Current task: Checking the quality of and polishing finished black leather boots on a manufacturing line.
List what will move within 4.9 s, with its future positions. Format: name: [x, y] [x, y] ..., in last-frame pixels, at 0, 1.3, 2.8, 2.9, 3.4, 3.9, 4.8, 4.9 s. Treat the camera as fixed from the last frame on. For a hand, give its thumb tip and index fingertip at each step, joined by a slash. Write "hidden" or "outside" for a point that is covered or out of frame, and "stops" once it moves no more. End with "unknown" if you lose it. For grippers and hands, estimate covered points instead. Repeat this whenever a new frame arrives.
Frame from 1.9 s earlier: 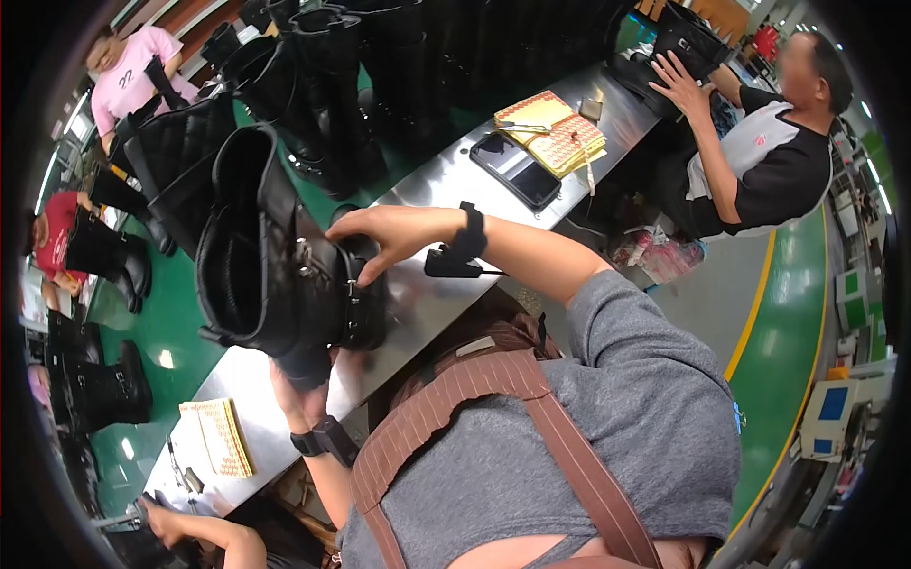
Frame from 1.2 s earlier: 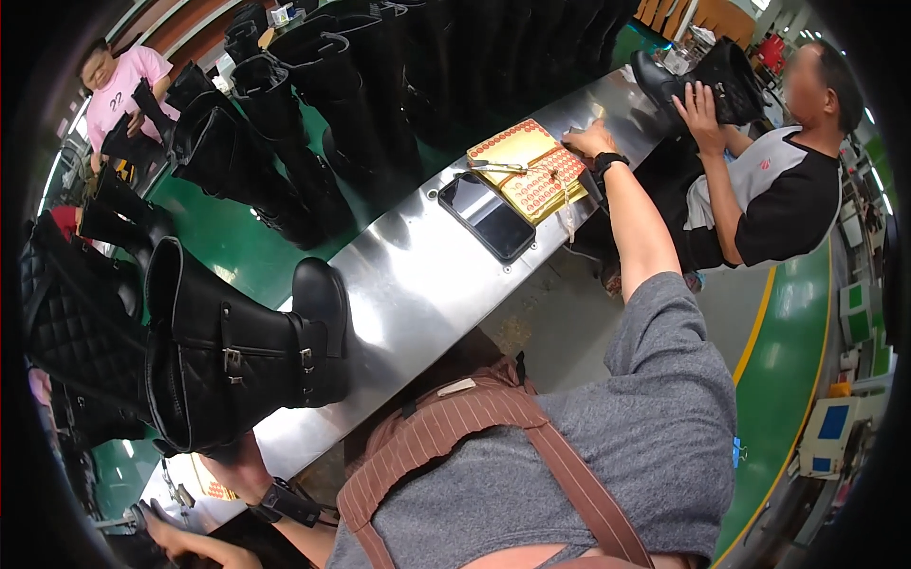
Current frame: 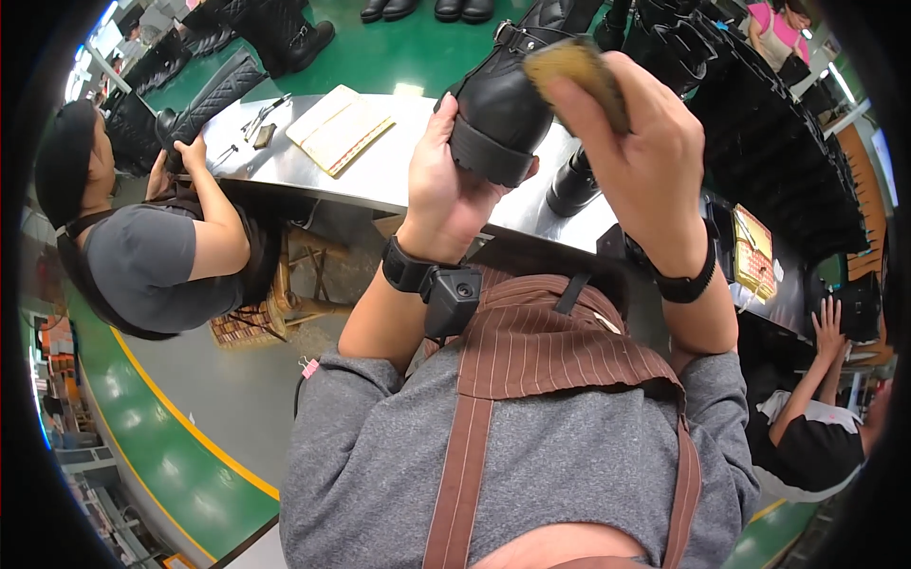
black quilted buckle boot: [512, 78] [476, 81] [496, 91] [499, 91] [497, 91] [495, 91] [465, 94] [462, 97]
small yellowish polishing block: [576, 83] [432, 95] [478, 80] [477, 84] [488, 112] [518, 109] [478, 74] [456, 76]
left hand: [446, 101]/[495, 91] [413, 109]/[452, 89] [444, 109]/[472, 99] [439, 110]/[464, 100] [429, 110]/[448, 104] [435, 113]/[465, 103] [410, 109]/[444, 94] [414, 107]/[443, 95]
right hand: [549, 90]/[585, 80] [475, 127]/[510, 121] [500, 110]/[535, 110] [496, 113]/[530, 114] [507, 138]/[541, 141] [531, 128]/[558, 129] [496, 105]/[530, 105] [475, 105]/[509, 100]

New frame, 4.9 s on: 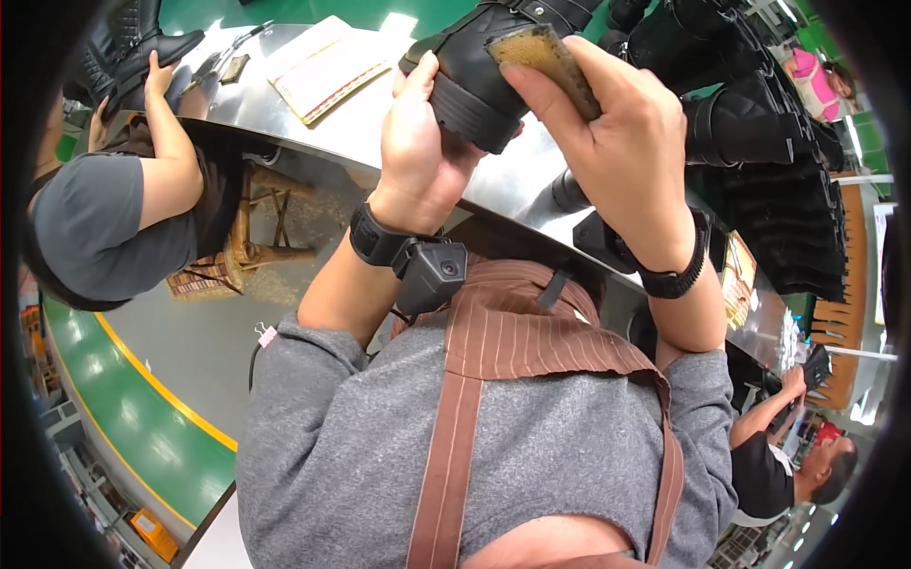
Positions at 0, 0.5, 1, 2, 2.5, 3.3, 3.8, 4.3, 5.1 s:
black quilted buckle boot: [487, 60] [503, 57] [500, 64] [508, 72] [494, 80] [586, 106] [532, 62] [593, 109] [637, 98]
black quilted buckle boot: [733, 128] [733, 128] [733, 128] [733, 128] [733, 128] [733, 128] [726, 97] [729, 135] [700, 97]
small yellowish polishing block: [544, 65] [553, 118] [565, 162] [595, 109] [551, 80] [667, 229] stops
left hand: [423, 61]/[462, 52] [415, 65]/[469, 53] [420, 69]/[473, 60] [433, 65]/[467, 59] [434, 72]/[483, 65] [494, 122]/[499, 112] [599, 177]/[573, 111] [590, 160]/[575, 84] [588, 162]/[599, 111]
right hand: [520, 87]/[563, 91] [536, 128]/[571, 135] [556, 165]/[587, 177] [568, 122]/[596, 121] [532, 103]/[561, 96] [662, 226]/[696, 183] [597, 178]/[630, 123] [585, 170]/[613, 112] [737, 220]/[740, 181]

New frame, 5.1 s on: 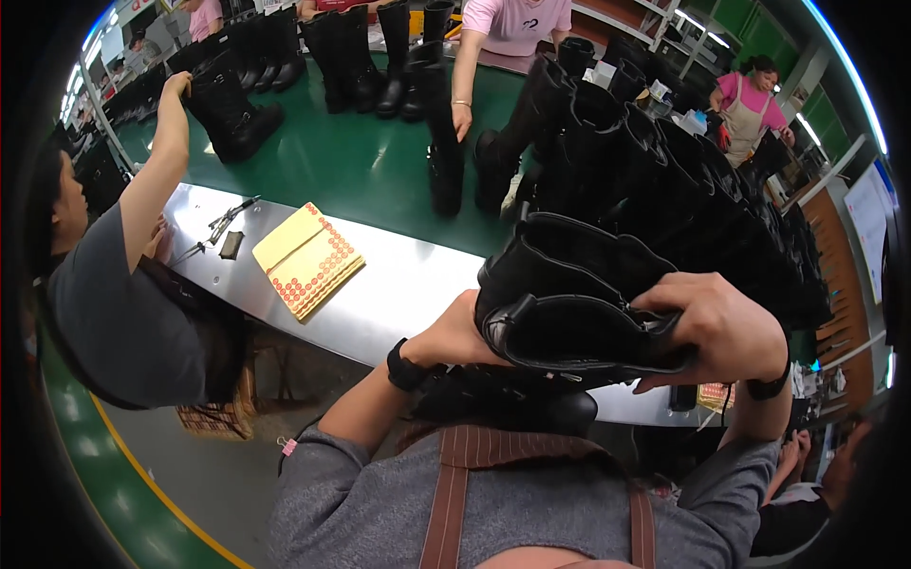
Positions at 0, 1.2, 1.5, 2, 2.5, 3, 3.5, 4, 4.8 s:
black quilted buckle boot: [576, 263] outside [479, 22] [485, 78] [459, 77] [459, 77] [459, 77] [436, 94] [467, 61]
black quilted buckle boot: [569, 349] outside [494, 12] [504, 31] [509, 24] stops
left hand: [522, 362]/[532, 307] [366, 222]/[373, 225] [387, 233]/[390, 238] [394, 239]/[396, 244] [397, 240]/[399, 244] [395, 236]/[397, 242] [365, 107]/[372, 112] [446, 128]/[439, 99] [449, 141]/[464, 124]

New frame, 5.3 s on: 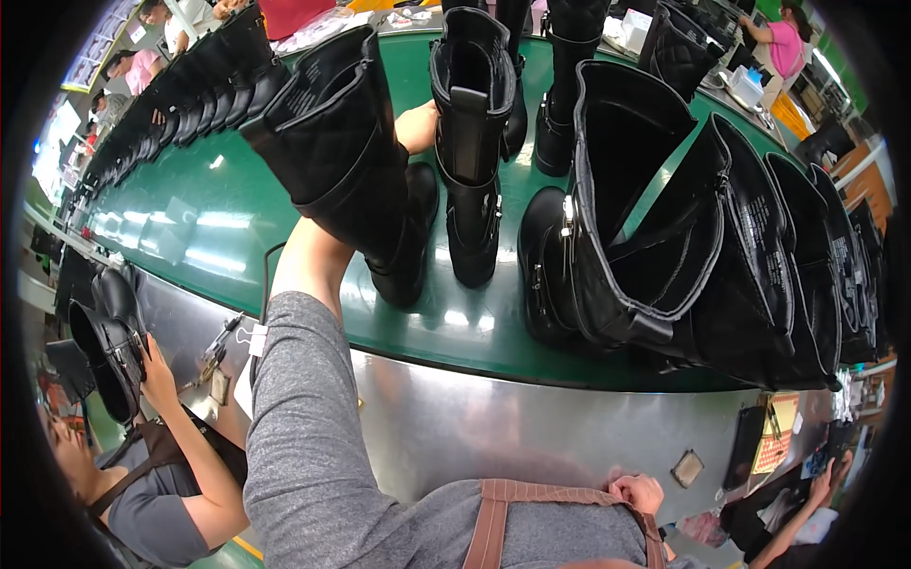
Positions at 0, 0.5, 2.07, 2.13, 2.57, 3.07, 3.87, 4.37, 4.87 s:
black quilted buckle boot: [512, 71] [564, 9] [564, 9] [564, 9] [564, 9] hidden hidden hidden hidden
black quilted buckle boot: [569, 78] [569, 78] [543, 15] [560, 15] [522, 124] outside [527, 541] [456, 474] [379, 391]
black quilted buckle boot: [678, 54] [678, 54] [670, 24] [699, 29] [801, 239] hidden hidden [739, 451] [771, 466]
left hand: [442, 142]/[453, 119] [312, 90]/[313, 81] outside outside unknown
right hand: [609, 487]/[615, 490] [610, 474]/[614, 476] [636, 495]/[640, 490] [633, 495]/[631, 492] [652, 496]/[657, 493] [728, 542]/[734, 531] [679, 519]/[732, 482] [664, 488]/[690, 461] [714, 488]/[723, 477]

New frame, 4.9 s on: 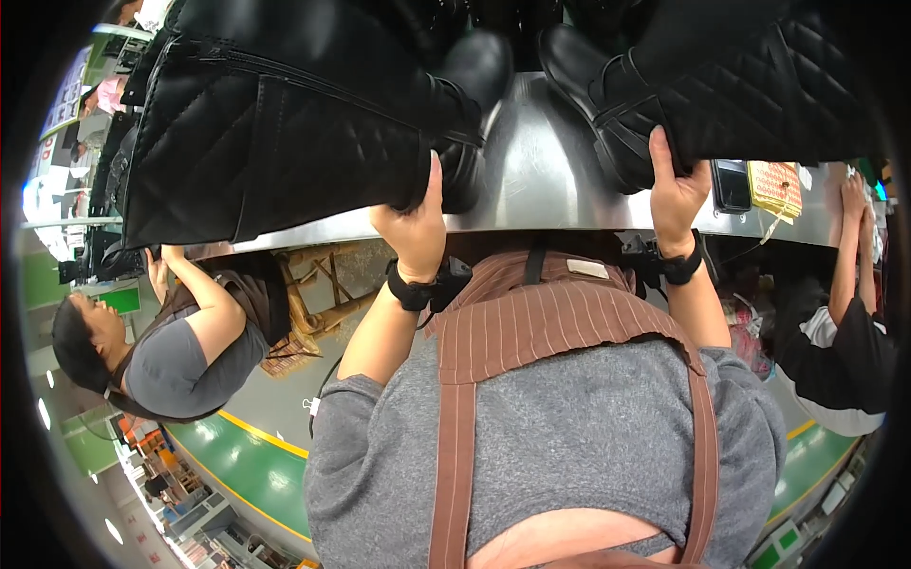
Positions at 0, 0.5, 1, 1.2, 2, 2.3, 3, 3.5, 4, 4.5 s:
black quilted buckle boot: [320, 135] [359, 97] [407, 138] [408, 144] [429, 187] [670, 259] [461, 43] [461, 37] [445, 1] [457, 6]
black quilted buckle boot: [712, 85] [695, 95] [673, 121] [675, 125] [542, 194] [610, 58] [609, 37] [605, 27] outside outside
left hand: [438, 163]/[422, 155] [476, 174]/[466, 146] [460, 155]/[500, 136] [465, 171]/[502, 150] [514, 199]/[510, 131] [470, 106]/[512, 85] [408, 155]/[456, 120] [417, 156]/[453, 126] [422, 155]/[444, 124] [426, 150]/[463, 119]
right hand: [656, 135]/[662, 122] [614, 177]/[619, 141] [649, 158]/[606, 140] [646, 173]/[604, 155] [628, 96]/[585, 92] [674, 125]/[626, 115] [679, 145]/[635, 115] [673, 138]/[629, 111] [660, 141]/[617, 119] [658, 145]/[609, 119]

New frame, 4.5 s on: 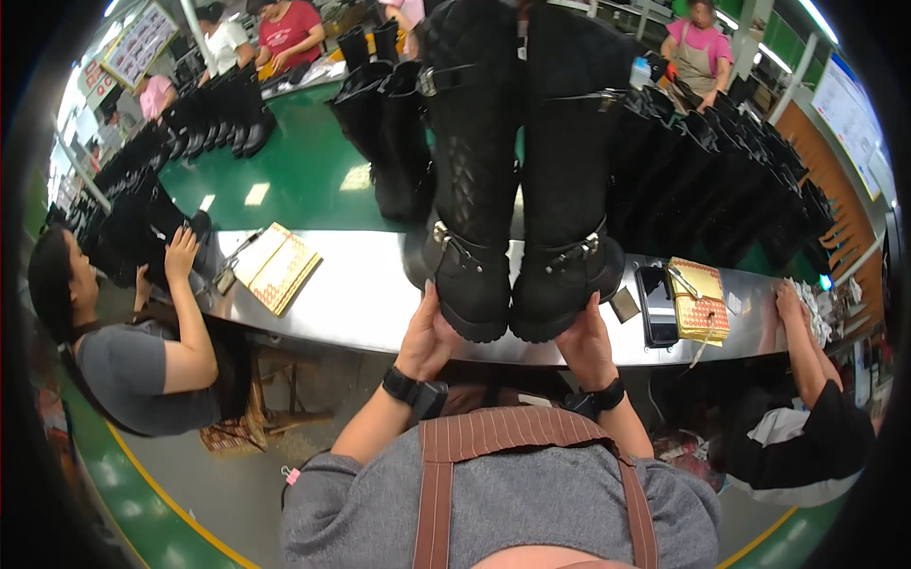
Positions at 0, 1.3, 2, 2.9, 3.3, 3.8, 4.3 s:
black quilted buckle boot: [470, 178] [548, 155] [430, 80] [489, 43] [466, 42] hidden hidden
black quilted buckle boot: [567, 178] [525, 260] [497, 93] [515, 44] [493, 40] hidden hidden
tall black leather boot: [367, 135] [367, 135] [367, 135] [367, 135] [367, 135] [338, 130] [298, 122]
tall black leather boot: [406, 135] [406, 135] [406, 135] [406, 135] [406, 135] [384, 130] [334, 124]
left hand: [427, 284]/[456, 268] [488, 262]/[484, 226] [344, 215]/[370, 203] [378, 240]/[384, 240] [385, 235]/[389, 237] [400, 190]/[375, 170] [357, 162]/[335, 161]
right hand: [595, 294]/[562, 278] [619, 265]/[644, 190] outside [502, 48]/[505, 29] outside [551, 311]/[553, 309] [547, 332]/[549, 331]

